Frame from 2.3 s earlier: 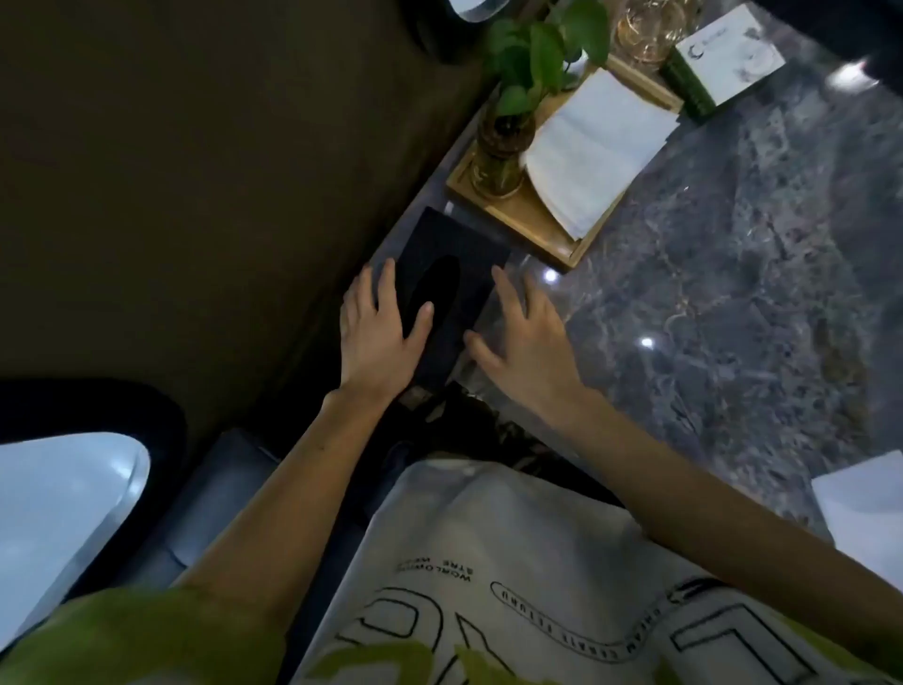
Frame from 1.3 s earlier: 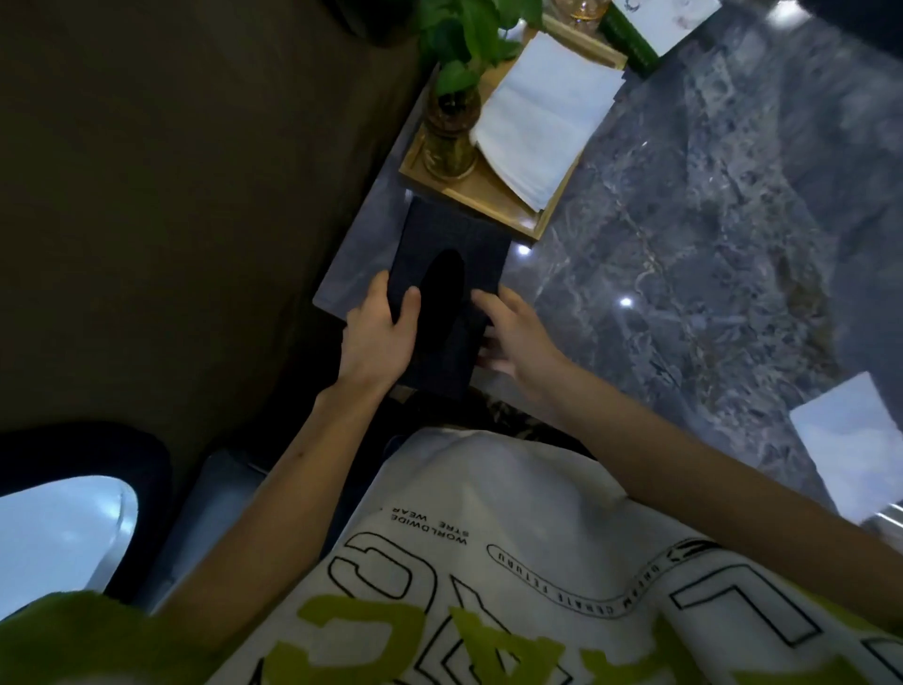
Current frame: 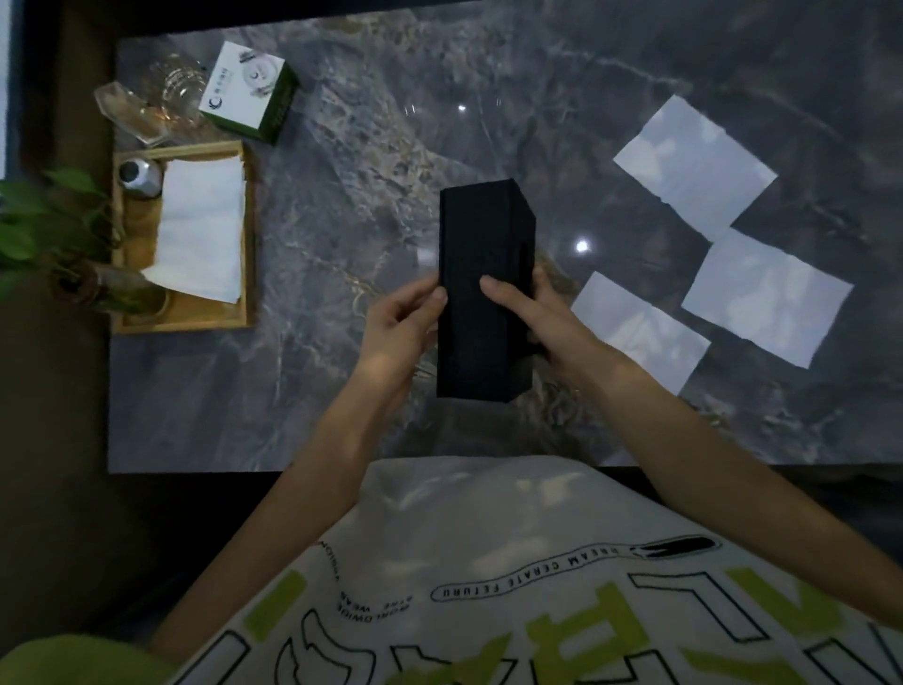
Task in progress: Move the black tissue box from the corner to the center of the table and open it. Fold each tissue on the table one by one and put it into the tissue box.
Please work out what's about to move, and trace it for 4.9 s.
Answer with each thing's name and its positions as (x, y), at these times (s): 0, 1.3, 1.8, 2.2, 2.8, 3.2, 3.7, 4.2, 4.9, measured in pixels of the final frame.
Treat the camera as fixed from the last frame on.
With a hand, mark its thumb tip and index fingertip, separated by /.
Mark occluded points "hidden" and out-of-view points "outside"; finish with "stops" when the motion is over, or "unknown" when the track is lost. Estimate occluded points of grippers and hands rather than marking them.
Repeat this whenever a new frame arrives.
black tissue box: (484, 290) (437, 287) (438, 286) (432, 296) (420, 301) stops
left hand: (442, 296)/(450, 283) (434, 286)/(423, 273) (390, 278)/(401, 285) (379, 289)/(395, 293) (332, 311)/(316, 275) (416, 332)/(372, 269) (422, 339)/(385, 279) (423, 337)/(386, 278) (587, 343)/(570, 278)
right hand: (479, 279)/(499, 258) (455, 271)/(450, 264) (475, 264)/(482, 248) (487, 292)/(495, 269) (505, 309)/(499, 263) (478, 343)/(491, 274) (487, 341)/(501, 283) (483, 335)/(493, 281) (631, 319)/(661, 273)

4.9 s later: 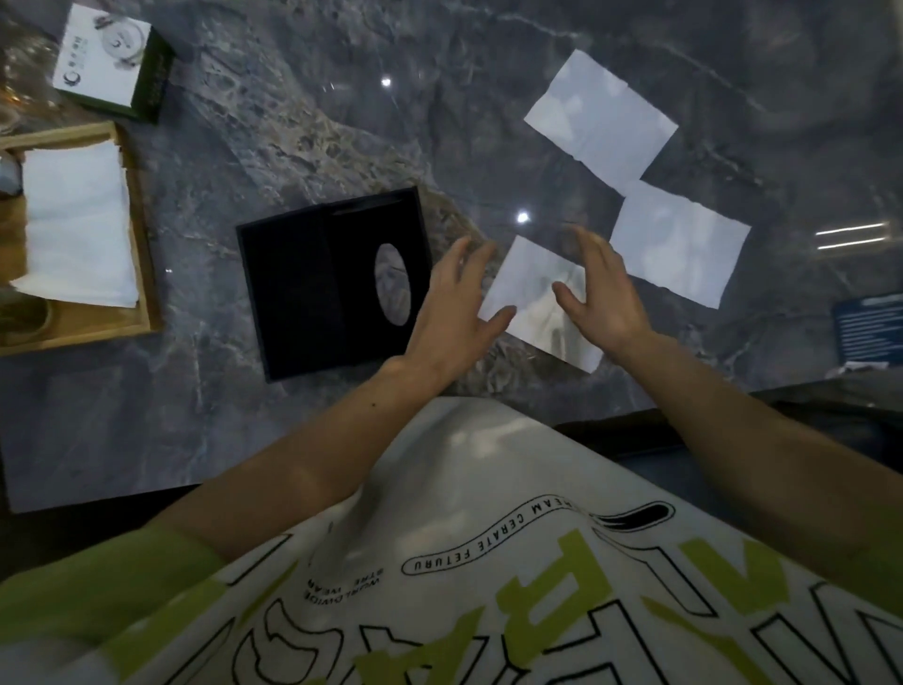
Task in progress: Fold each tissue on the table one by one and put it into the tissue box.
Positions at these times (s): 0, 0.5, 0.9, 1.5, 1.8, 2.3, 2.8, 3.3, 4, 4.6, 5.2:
white tissue: (539, 301) (559, 301) (556, 303) (559, 284) (575, 282) (517, 282) (418, 284) (374, 293) (345, 311) (303, 307) (325, 338)
left hand: (513, 307)/(489, 243) (561, 335)/(524, 298) (546, 337)/(526, 324) (530, 304)/(527, 299) (542, 268)/(503, 254) (468, 250)/(481, 252) (370, 275)/(385, 264) (324, 300)/(335, 289) (242, 255)/(337, 303) (214, 264)/(305, 289) (308, 312)/(294, 278)
right hand: (556, 279)/(579, 231) (577, 290)/(580, 252) (571, 285)/(575, 261) (573, 258)/(577, 264) (590, 239)/(585, 242) (553, 237)/(542, 232) (475, 265)/(469, 239) (440, 273)/(418, 265) (432, 270)/(391, 265) (391, 254)/(369, 278) (379, 300)/(350, 276)

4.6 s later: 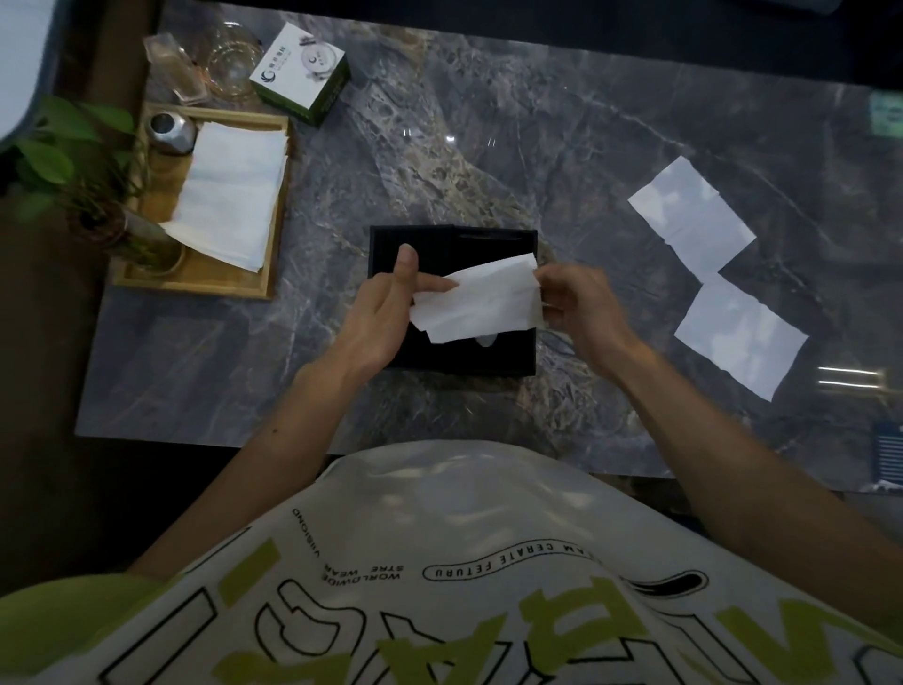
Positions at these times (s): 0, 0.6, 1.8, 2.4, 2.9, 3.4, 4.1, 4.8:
white tissue: (480, 299) (475, 332) (489, 330) (491, 298) (488, 294) (491, 292) (489, 293) (490, 306)
left hand: (400, 248)/(458, 288) (449, 308)/(440, 278) (454, 326)/(463, 320) (473, 334)/(477, 336) (483, 333)/(472, 314) (484, 333)/(479, 313) (483, 329)/(473, 311) (527, 327)/(516, 286)
right hand: (539, 277)/(518, 292) (507, 314)/(497, 287) (512, 335)/(511, 316) (520, 317)/(506, 304) (503, 328)/(504, 317) (525, 365)/(520, 345) (512, 333)/(498, 305) (560, 332)/(578, 291)

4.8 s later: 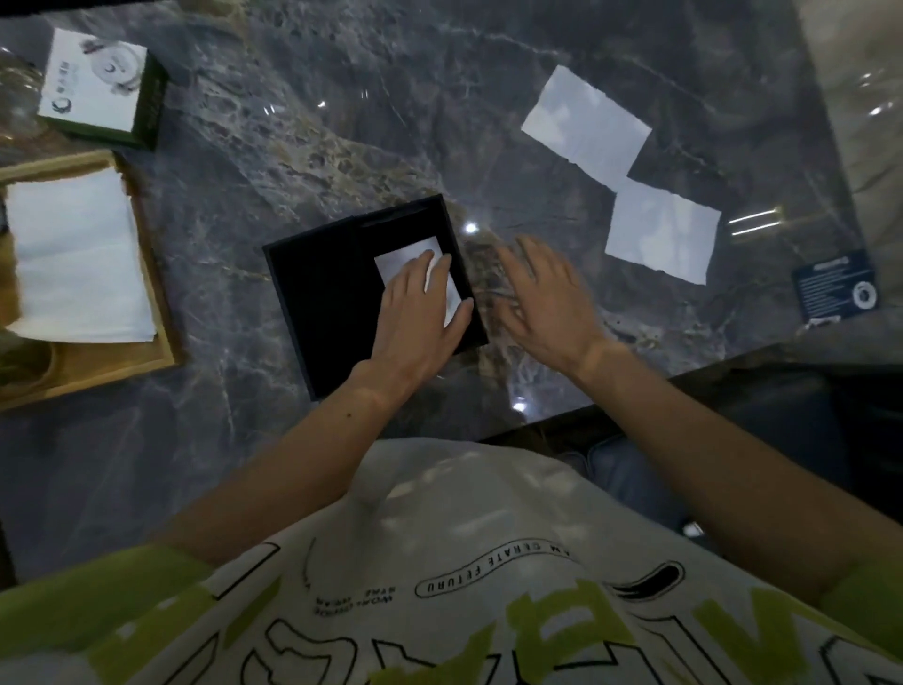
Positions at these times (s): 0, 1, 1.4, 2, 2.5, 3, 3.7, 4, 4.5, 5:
white tissue: (663, 230) (663, 230) (663, 230) (672, 237) (691, 228) (700, 239) (615, 270) (533, 302) (510, 293) (507, 275)
left hand: (467, 301)/(442, 261) (666, 264)/(621, 227) (699, 260)/(636, 243) (668, 249)/(643, 261) (657, 250)/(661, 254) (667, 252)/(646, 248) (562, 282)/(558, 276) (475, 304)/(475, 297) (448, 310)/(445, 294) (450, 300)/(454, 269)
right hand: (501, 295)/(505, 246) (701, 221)/(706, 176) (702, 209)/(702, 167) (675, 216)/(672, 210) (692, 201)/(703, 202) (701, 201)/(696, 205) (636, 256)/(621, 233) (569, 290)/(556, 258) (550, 267)/(531, 238) (548, 252)/(525, 234)

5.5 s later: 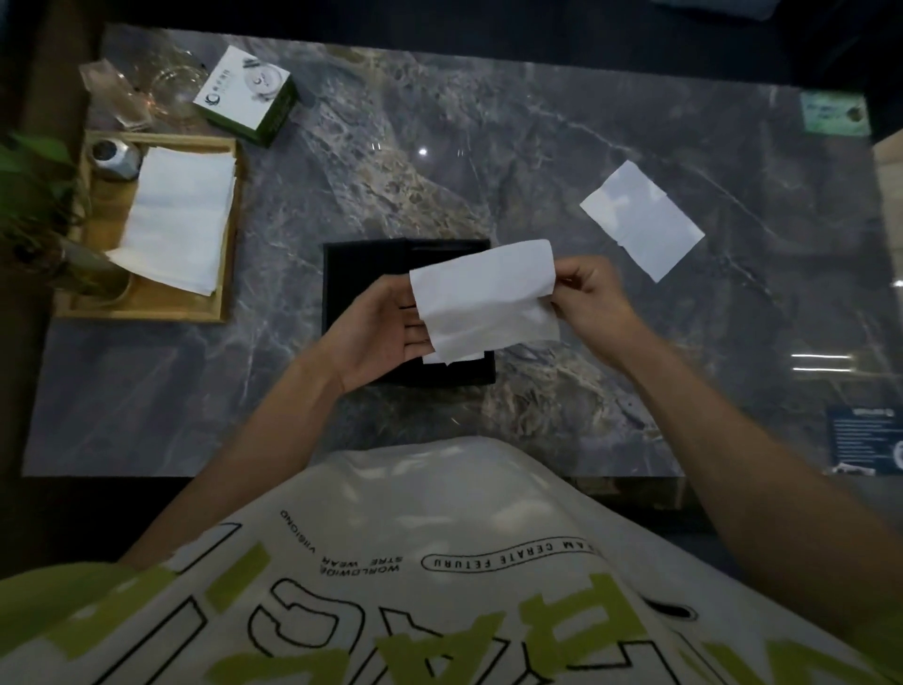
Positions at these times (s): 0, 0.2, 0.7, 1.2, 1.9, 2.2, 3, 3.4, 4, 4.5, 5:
white tissue: (485, 299) (471, 300) (458, 290) (454, 296) (450, 326) (441, 321) (449, 330) (453, 315) (449, 302) stops
left hand: (422, 282)/(449, 288) (396, 268)/(435, 287) (385, 244)/(438, 284) (387, 255)/(435, 287) (426, 307)/(437, 304) (409, 305)/(414, 306) (416, 321)/(416, 318) (423, 326)/(423, 333) (433, 323)/(427, 321) (435, 330)/(433, 333) (436, 337)/(424, 326)
right hand: (538, 290)/(514, 269) (531, 286)/(499, 265) (516, 272)/(488, 256) (505, 262)/(486, 271) (469, 292)/(465, 250) (466, 328)/(458, 306) (474, 321)/(486, 306) (477, 313)/(467, 300) (472, 317)/(470, 322) (480, 320)/(481, 318) (473, 344)/(463, 313)

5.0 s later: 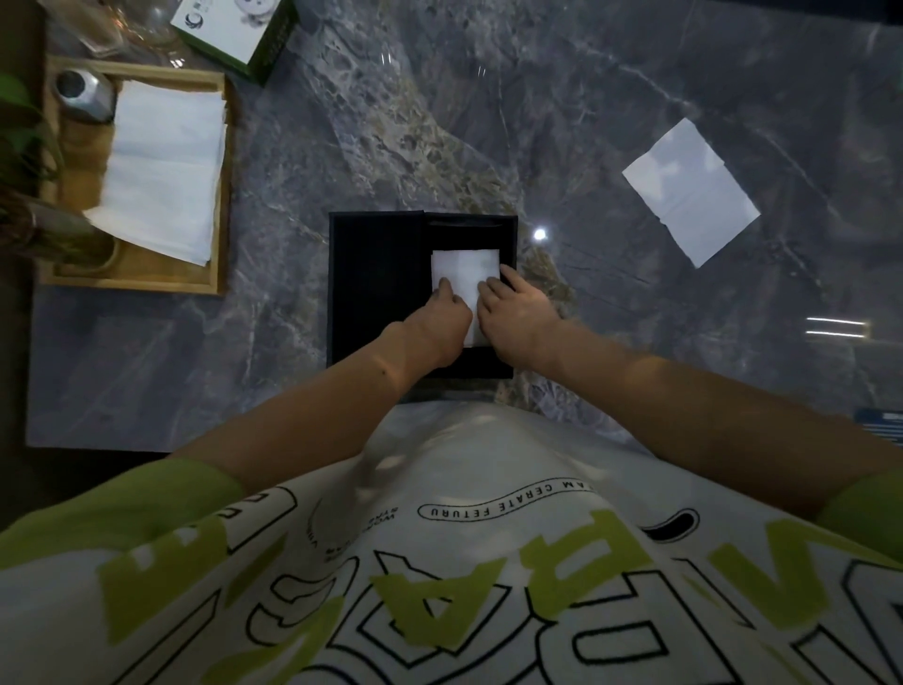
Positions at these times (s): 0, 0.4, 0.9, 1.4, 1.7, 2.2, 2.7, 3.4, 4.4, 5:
white tissue: (691, 192) (691, 192) (691, 192) (691, 192) (691, 192) (687, 190) (667, 208) (705, 234) (615, 275) (473, 297)
left hand: (452, 324)/(440, 309) (453, 339)/(445, 318) (488, 315)/(491, 268) (635, 296)/(623, 250) (688, 276)/(660, 231) (691, 217)/(653, 192) (669, 209)/(634, 214) (685, 242)/(685, 246) (567, 299)/(580, 282) (411, 306)/(423, 297)
right hand: (492, 333)/(482, 297) (490, 332)/(480, 295) (545, 314)/(558, 261) (689, 292)/(713, 245) (744, 242)/(764, 194) (737, 178)/(744, 147) (705, 175)/(710, 162) (752, 205)/(739, 206) (668, 286)/(665, 265) (521, 303)/(499, 284)

